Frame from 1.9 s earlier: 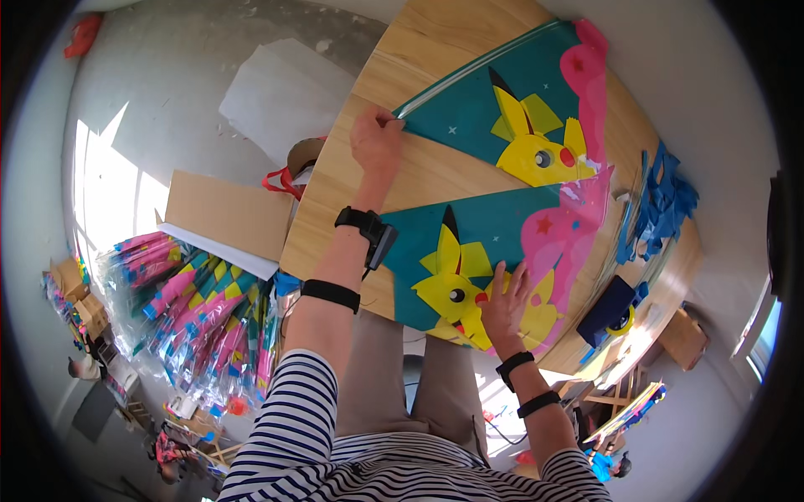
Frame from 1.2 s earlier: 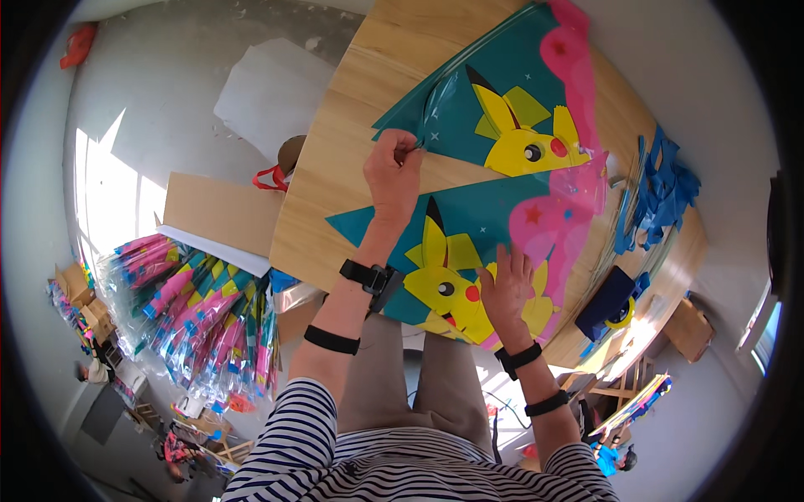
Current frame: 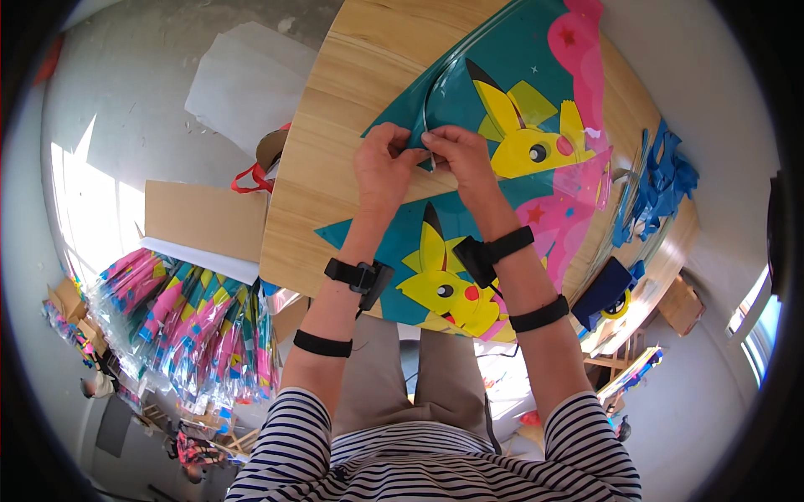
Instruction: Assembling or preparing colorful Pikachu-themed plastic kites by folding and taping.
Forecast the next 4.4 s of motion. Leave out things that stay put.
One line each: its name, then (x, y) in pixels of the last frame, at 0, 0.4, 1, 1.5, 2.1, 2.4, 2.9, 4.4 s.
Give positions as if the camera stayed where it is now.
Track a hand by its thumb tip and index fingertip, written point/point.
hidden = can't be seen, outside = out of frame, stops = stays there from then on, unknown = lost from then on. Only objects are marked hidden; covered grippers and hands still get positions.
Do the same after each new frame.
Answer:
teal and pink Pikachu kite sheet: (515, 107) (518, 113) (519, 120) stops
left hand: (419, 152)/(407, 141) (414, 170)/(412, 162) (421, 184)/(412, 174) (413, 172)/(411, 175) (399, 167)/(393, 167) (404, 169)/(394, 168) (393, 173)/(394, 170) (397, 177)/(387, 173)
right hand: (425, 136)/(424, 140) (426, 161)/(427, 167) (432, 169)/(431, 175) (432, 165)/(431, 170) stops

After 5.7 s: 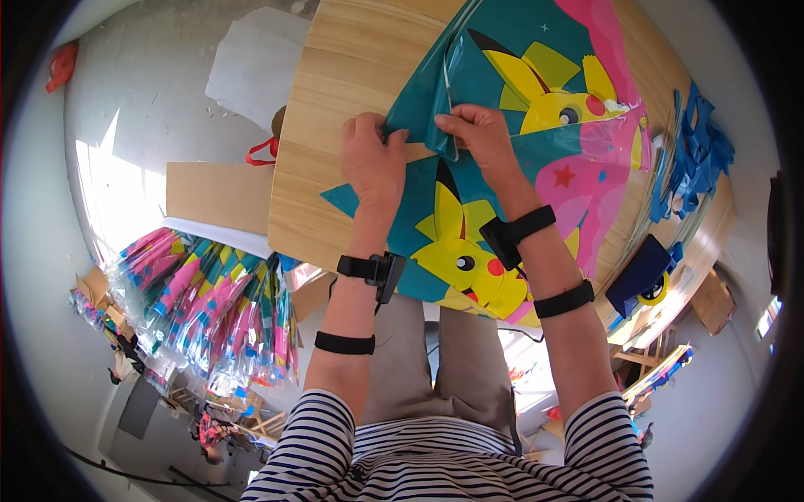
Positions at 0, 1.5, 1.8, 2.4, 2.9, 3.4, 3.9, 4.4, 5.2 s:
left hand: (397, 133)/(381, 122) (430, 130)/(424, 125) (422, 127)/(418, 122) (421, 120)/(420, 115) (425, 136)/(413, 113) (414, 124)/(410, 113) (410, 122)/(408, 109) (424, 114)/(415, 113) (416, 113)/(414, 117)

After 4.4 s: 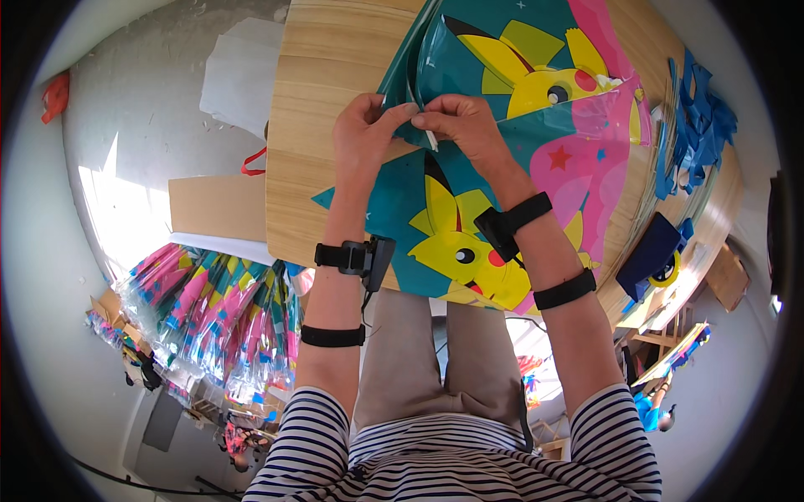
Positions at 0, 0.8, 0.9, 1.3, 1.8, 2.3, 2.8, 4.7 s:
left hand: (404, 108)/(396, 108) (397, 108)/(397, 112) (391, 107)/(394, 110) (393, 99)/(395, 110) (380, 98)/(386, 105) (409, 108)/(403, 116) (397, 103)/(397, 110) (377, 116)/(385, 102)

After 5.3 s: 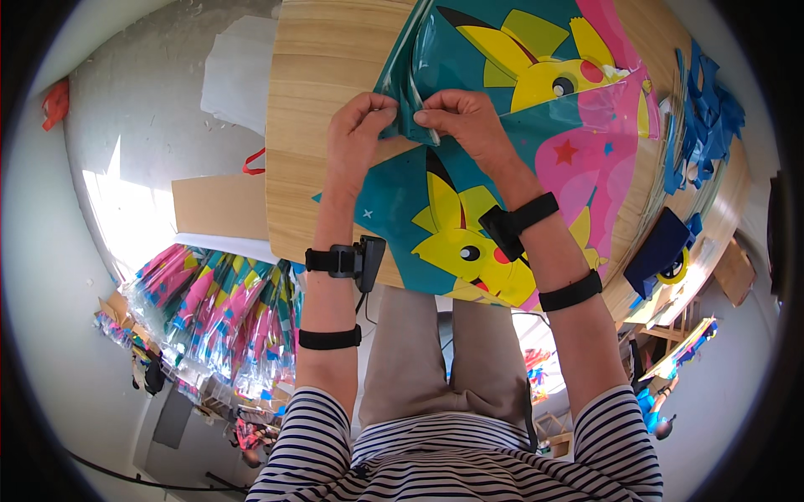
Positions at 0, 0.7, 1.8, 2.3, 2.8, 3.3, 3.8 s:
left hand: (387, 112)/(395, 107) (382, 101)/(387, 105) (407, 115)/(399, 113) (398, 112)/(396, 112) (396, 111)/(394, 109) (392, 101)/(395, 106) (398, 95)/(396, 107)

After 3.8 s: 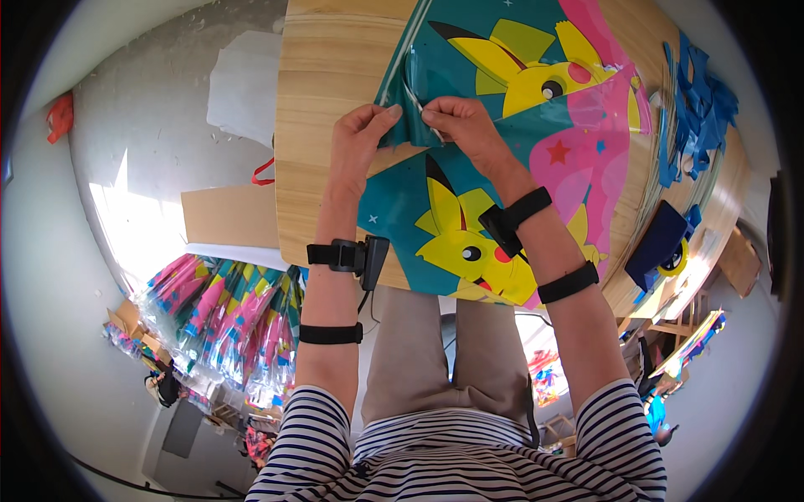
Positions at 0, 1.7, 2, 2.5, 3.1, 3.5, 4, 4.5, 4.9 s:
teal and pink Pikachu kite sheet: (518, 51) (559, 49) (650, 51) (755, 274) (522, 240) (516, 228) stops
teal and pink Pikachu kite sheet: hidden (510, 37) (510, 37) (510, 37) (511, 44) (512, 47) (513, 47) (519, 49) (658, 58)
left hand: (396, 106)/(395, 117) (399, 116)/(394, 121) (399, 113)/(393, 119) (396, 111)/(393, 113) (401, 114)/(395, 117) (405, 116)/(399, 118) (409, 129)/(408, 120) (415, 132)/(413, 114) (395, 124)/(397, 108)
right hand: (423, 113)/(420, 120) (605, 13)/(589, 16) unknown

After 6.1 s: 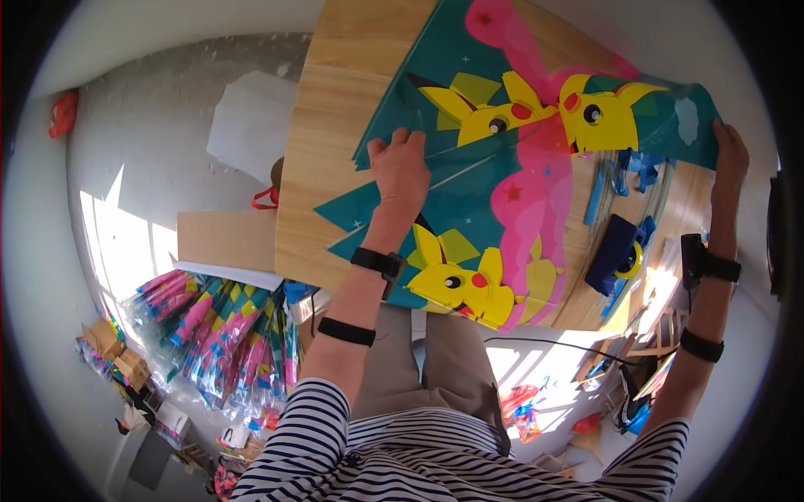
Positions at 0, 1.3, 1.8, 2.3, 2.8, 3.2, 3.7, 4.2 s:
teal and pink Pikachu kite sheet: (622, 110) (520, 108) (369, 150) (361, 145) (443, 103) (444, 86) stops
teal and pink Pikachu kite sheet: (467, 90) (410, 224) (389, 265) (401, 268) (397, 237) (395, 238) (398, 237) (414, 251)
left hand: (410, 155)/(420, 135) (335, 288)/(337, 272) (339, 292)/(346, 280) (345, 292)/(352, 280) (343, 293)/(351, 282) (344, 292)/(351, 282) (324, 299)/(329, 287) (349, 360)/(352, 351)
right hand: (717, 120)/(722, 121) (423, 85)/(430, 87) (389, 97)/(414, 100) (435, 134)/(455, 127) (521, 63)/(527, 57) (511, 52)/(519, 38) (458, 120)/(465, 95) (448, 205)/(462, 191)

